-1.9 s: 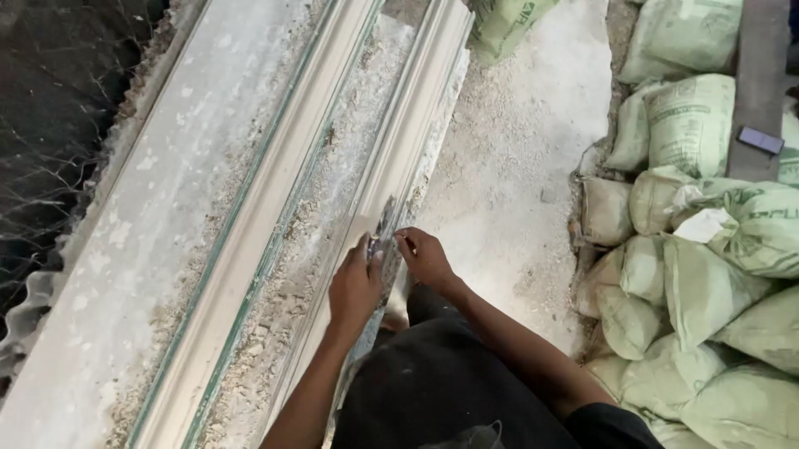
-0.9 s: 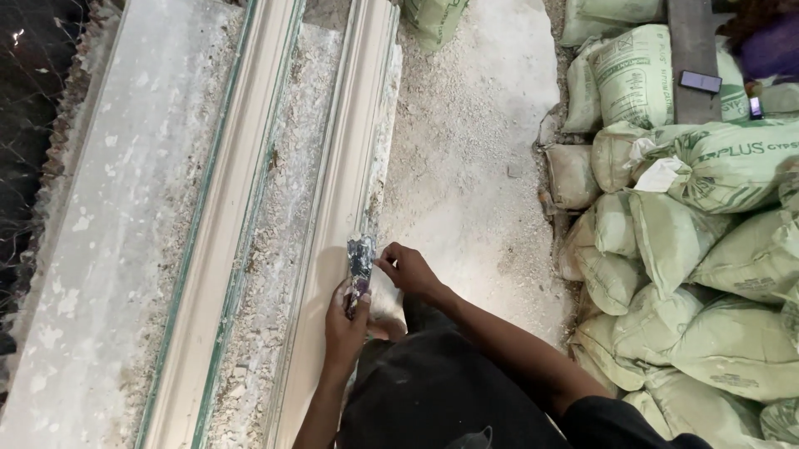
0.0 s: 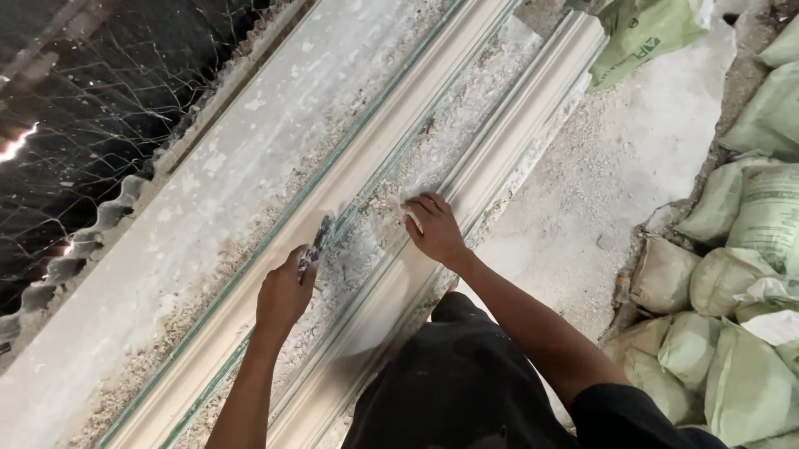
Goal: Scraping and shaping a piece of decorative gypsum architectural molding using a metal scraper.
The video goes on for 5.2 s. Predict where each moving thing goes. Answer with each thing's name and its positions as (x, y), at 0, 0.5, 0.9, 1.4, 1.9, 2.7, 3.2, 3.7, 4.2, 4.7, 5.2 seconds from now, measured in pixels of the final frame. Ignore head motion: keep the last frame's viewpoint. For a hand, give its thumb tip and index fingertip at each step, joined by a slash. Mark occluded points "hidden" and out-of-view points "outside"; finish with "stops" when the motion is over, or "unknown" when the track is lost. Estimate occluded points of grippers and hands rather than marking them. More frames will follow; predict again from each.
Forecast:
metal scraper with mottled purple handle: (315, 247) (353, 205) (351, 201) (349, 203) (364, 182) (379, 167) (383, 168) (384, 164) (409, 141) (421, 138) (420, 141)
left hand: (316, 267)/(307, 249) (343, 228)/(346, 217) (343, 223)/(344, 215) (338, 221)/(339, 216) (357, 200)/(358, 196) (371, 183)/(373, 179) (376, 179)/(377, 174) (376, 175)/(377, 173) (399, 157)/(397, 150) (413, 152)/(414, 146) (413, 153)/(412, 152)
right hand: (405, 215)/(404, 207) (399, 215)/(390, 189) (398, 214)/(389, 189) (395, 216)/(387, 189) (393, 220)/(385, 193) (390, 217)/(384, 194) (392, 219)/(385, 194) (392, 223)/(384, 196) (434, 202)/(418, 173) (510, 85)/(505, 54) (509, 84)/(504, 54)

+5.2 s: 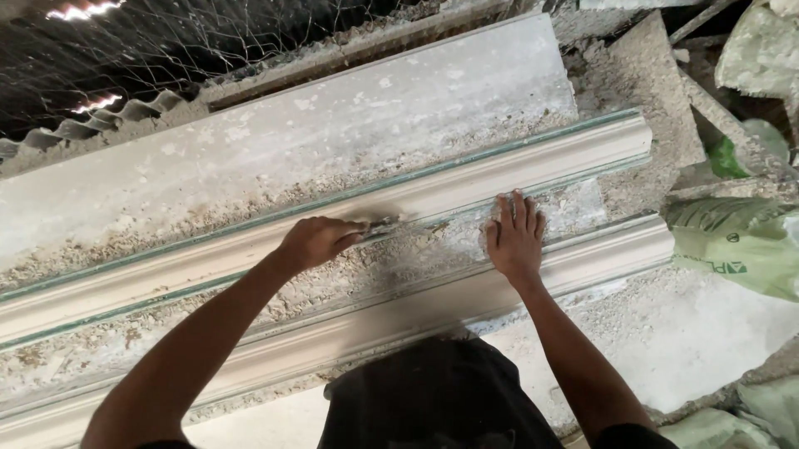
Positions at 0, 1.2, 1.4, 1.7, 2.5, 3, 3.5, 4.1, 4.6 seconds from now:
metal scraper with mottled purple handle: (372, 228) (382, 227) (372, 228) (395, 224) (388, 228) (423, 220) (401, 225) (417, 230) (379, 226)
left hand: (356, 236)/(361, 231) (364, 238)/(366, 230) (354, 241)/(356, 231) (380, 232)/(375, 229) (367, 242)/(379, 231) (402, 229)/(409, 228) (379, 236)/(384, 231) (394, 240)/(394, 248) (361, 237)/(369, 227)
right hand: (489, 224)/(501, 196) (491, 226)/(507, 199) (492, 228)/(506, 198) (493, 227)/(509, 197) (492, 231)/(504, 203) (493, 229)/(508, 200) (492, 231)/(520, 207) stops

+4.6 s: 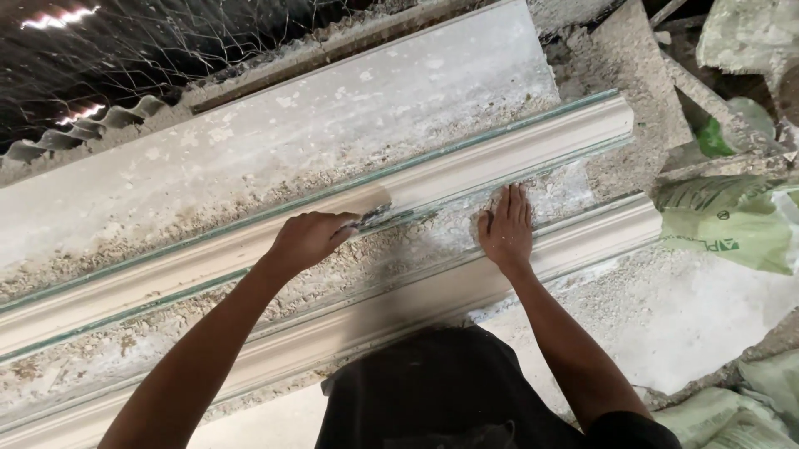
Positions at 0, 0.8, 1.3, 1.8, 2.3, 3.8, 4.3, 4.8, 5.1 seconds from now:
metal scraper with mottled purple handle: (365, 218) (383, 222) (390, 234) (377, 221) (388, 219) (406, 214) (434, 207) stops
left hand: (347, 231)/(354, 221) (356, 244)/(370, 226) (375, 258)/(377, 250) (360, 236)/(364, 223) (371, 234)/(377, 223) (387, 225)/(393, 215) (421, 221)/(426, 210) (412, 213)/(413, 205) (412, 216)/(414, 206)
right hand: (482, 214)/(505, 187) (482, 214)/(504, 187) (484, 215)/(506, 189) (482, 216)/(503, 189) (482, 218)/(504, 190) (486, 219)/(506, 194) (489, 218)/(508, 193) (494, 222)/(515, 193) (544, 220)/(560, 190)

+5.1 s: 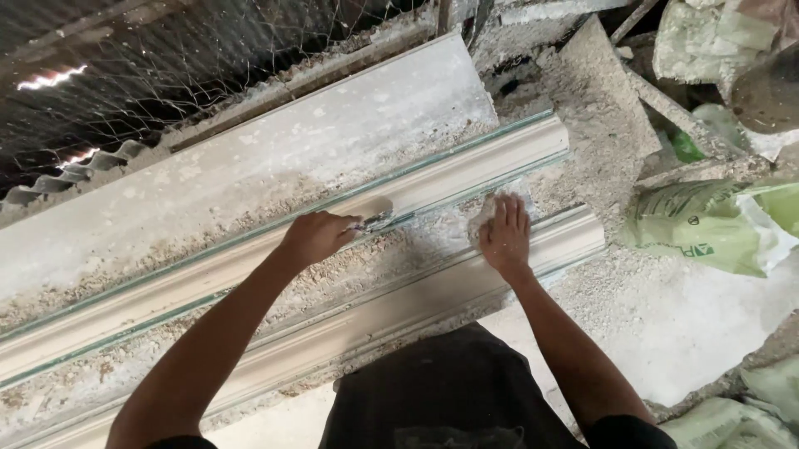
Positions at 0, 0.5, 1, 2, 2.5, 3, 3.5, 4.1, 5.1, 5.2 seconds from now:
metal scraper with mottled purple handle: (368, 223) (399, 219) (420, 207) (420, 206) (463, 188) (474, 184) (455, 202) (490, 185) (560, 153) (547, 159)
left hand: (351, 233)/(356, 225) (384, 230)/(388, 221) (408, 216)/(409, 209) (407, 218)/(409, 213) (453, 199)/(452, 195) (460, 197)/(461, 190) (429, 218)/(442, 210) (467, 202)/(477, 192) (539, 172)/(547, 161) (526, 175)/(533, 167)
right hand: (486, 227)/(497, 198) (510, 208)/(519, 182) (511, 202)/(520, 177) (511, 203)/(524, 177) (514, 203)/(527, 178) (511, 204)/(524, 177) (515, 199)/(527, 175) (510, 202)/(524, 177) (507, 209)/(512, 196) (511, 205)/(516, 187)

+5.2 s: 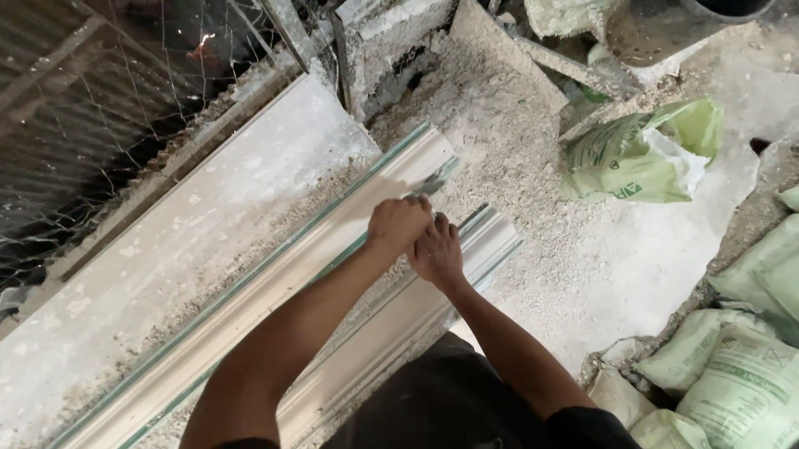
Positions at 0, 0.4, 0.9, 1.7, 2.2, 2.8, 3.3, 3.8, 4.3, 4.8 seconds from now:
metal scraper with mottled purple handle: (427, 190) (426, 189) (446, 175) (439, 181) (439, 172) (321, 267) (444, 162) (263, 309) (136, 404) outside
left hand: (411, 211)/(417, 201) (418, 211)/(420, 208) (436, 192)/(440, 195) (424, 199)/(425, 209) (421, 196)/(435, 174) (305, 293)/(311, 273) (428, 178)/(432, 177) (263, 346)/(256, 316) (147, 441)/(135, 414) outside
right hand: (410, 242)/(411, 222) (410, 245)/(410, 226) (412, 249)/(412, 238) (408, 249)/(410, 236) (409, 240)/(410, 224) (408, 239)/(414, 207) (409, 236)/(414, 225) (417, 225)/(427, 202) (265, 325)/(264, 318) (107, 414)/(122, 406)

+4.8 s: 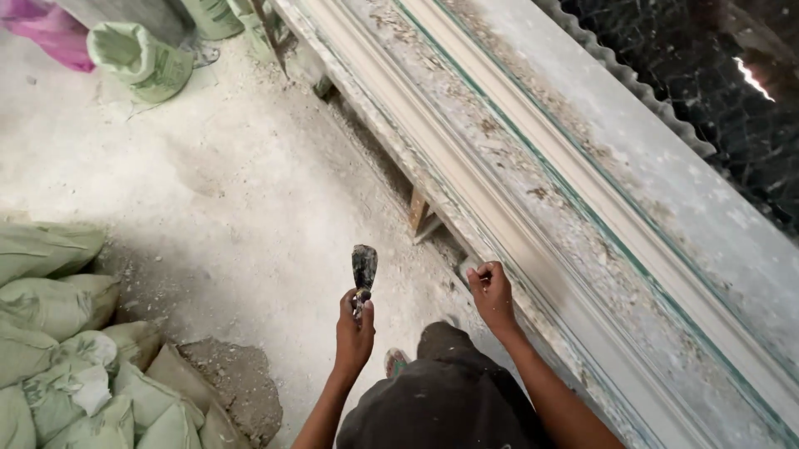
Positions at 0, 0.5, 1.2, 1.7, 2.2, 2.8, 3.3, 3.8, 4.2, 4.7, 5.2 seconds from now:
metal scraper with mottled purple handle: (363, 277) (299, 277) (176, 270) (157, 273) (151, 280) (147, 281) (137, 281) (126, 284) (144, 270) (160, 266) (123, 283)
left hand: (369, 304)/(361, 290) (300, 299)/(298, 291) (172, 277)/(186, 288) (135, 287)/(129, 269) (146, 283)/(152, 284) (138, 284)/(144, 287) (133, 286)/(141, 289) (112, 292)/(120, 291) (115, 284)/(99, 271) (144, 286)/(115, 276) (121, 307)/(129, 301)
right hand: (469, 272)/(478, 275) (353, 269)/(354, 254) (190, 293)/(186, 264) (167, 283)/(168, 267) (152, 287)/(160, 275) (153, 291)/(160, 278) (137, 290)/(147, 277) (129, 293)/(137, 280) (147, 281)/(160, 273) (155, 274)/(178, 267) (220, 303)/(222, 279)

